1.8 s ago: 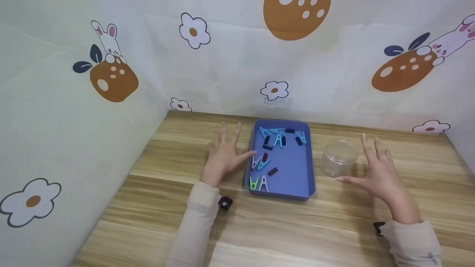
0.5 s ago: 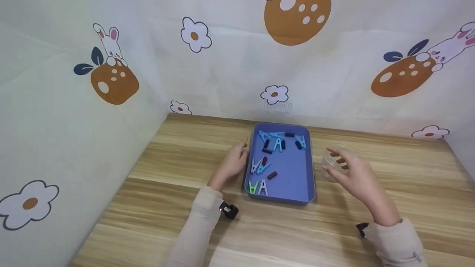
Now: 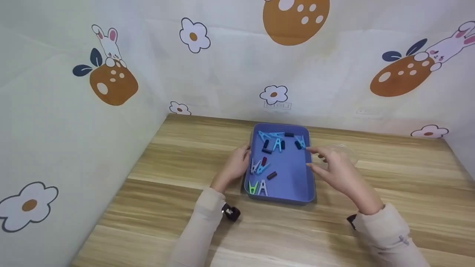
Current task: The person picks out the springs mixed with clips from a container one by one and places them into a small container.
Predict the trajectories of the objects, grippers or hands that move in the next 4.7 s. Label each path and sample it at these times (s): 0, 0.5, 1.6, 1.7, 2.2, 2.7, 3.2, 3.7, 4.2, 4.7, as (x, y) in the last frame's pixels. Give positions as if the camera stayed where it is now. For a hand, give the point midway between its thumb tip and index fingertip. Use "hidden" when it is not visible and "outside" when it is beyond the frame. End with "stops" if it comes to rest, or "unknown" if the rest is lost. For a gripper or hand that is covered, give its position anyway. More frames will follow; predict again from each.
brown spring: (272, 176) (272, 176) (272, 176) (272, 176) (271, 176) (271, 176) (270, 175) (270, 173) (274, 168) (277, 161)
right hand: (304, 159) (291, 165) (275, 175) (275, 176) (272, 176) (270, 177) (270, 177) (269, 175) (275, 171) (277, 165)

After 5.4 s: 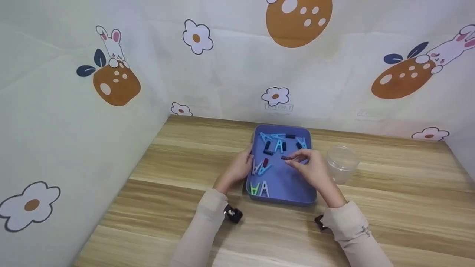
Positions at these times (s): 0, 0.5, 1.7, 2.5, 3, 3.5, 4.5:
brown spring: (285, 158) (290, 159) (309, 153) (318, 150) (325, 150) (329, 149) (338, 150)
right hand: (286, 162) (291, 163) (310, 157) (320, 156) (326, 155) (330, 154) (340, 155)

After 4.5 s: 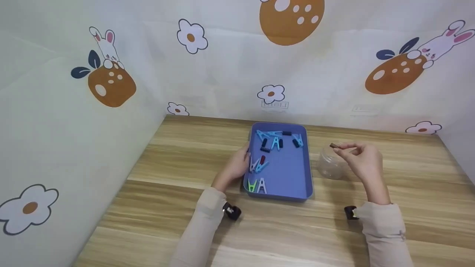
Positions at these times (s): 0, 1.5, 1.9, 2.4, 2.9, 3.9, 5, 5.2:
brown spring: (333, 146) (338, 152) (337, 152) (329, 157) stops
right hand: (335, 151) (340, 157) (340, 157) (343, 155) (344, 153) (326, 147) (295, 150) (289, 151)

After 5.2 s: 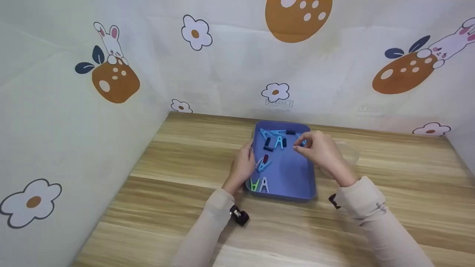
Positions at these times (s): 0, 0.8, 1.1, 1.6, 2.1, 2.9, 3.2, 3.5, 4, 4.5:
right hand: (293, 150) (278, 153) (274, 154) (270, 155) (266, 156) (263, 160) (263, 162) (264, 162) (268, 160) (271, 159)

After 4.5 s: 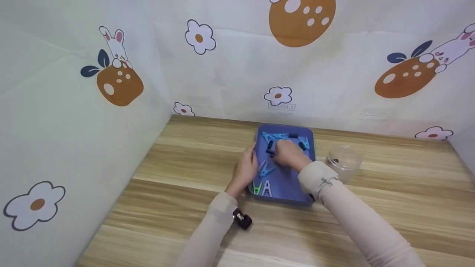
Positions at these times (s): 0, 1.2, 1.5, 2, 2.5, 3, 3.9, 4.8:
red spring: (272, 156) (272, 149) (273, 147) (277, 143) (283, 143) (289, 142) (303, 144) (314, 149)
right hand: (273, 162) (270, 154) (270, 152) (273, 148) (279, 148) (285, 147) (300, 150) (309, 154)

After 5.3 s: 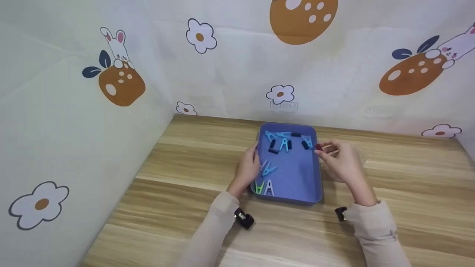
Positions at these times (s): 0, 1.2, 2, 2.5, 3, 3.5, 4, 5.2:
red spring: (319, 147) (329, 144) (342, 142) (348, 144) (349, 148) (348, 150) (332, 165) (332, 165)
right hand: (314, 151) (325, 148) (336, 146) (343, 147) (344, 151) (342, 155) (344, 154) (330, 142)

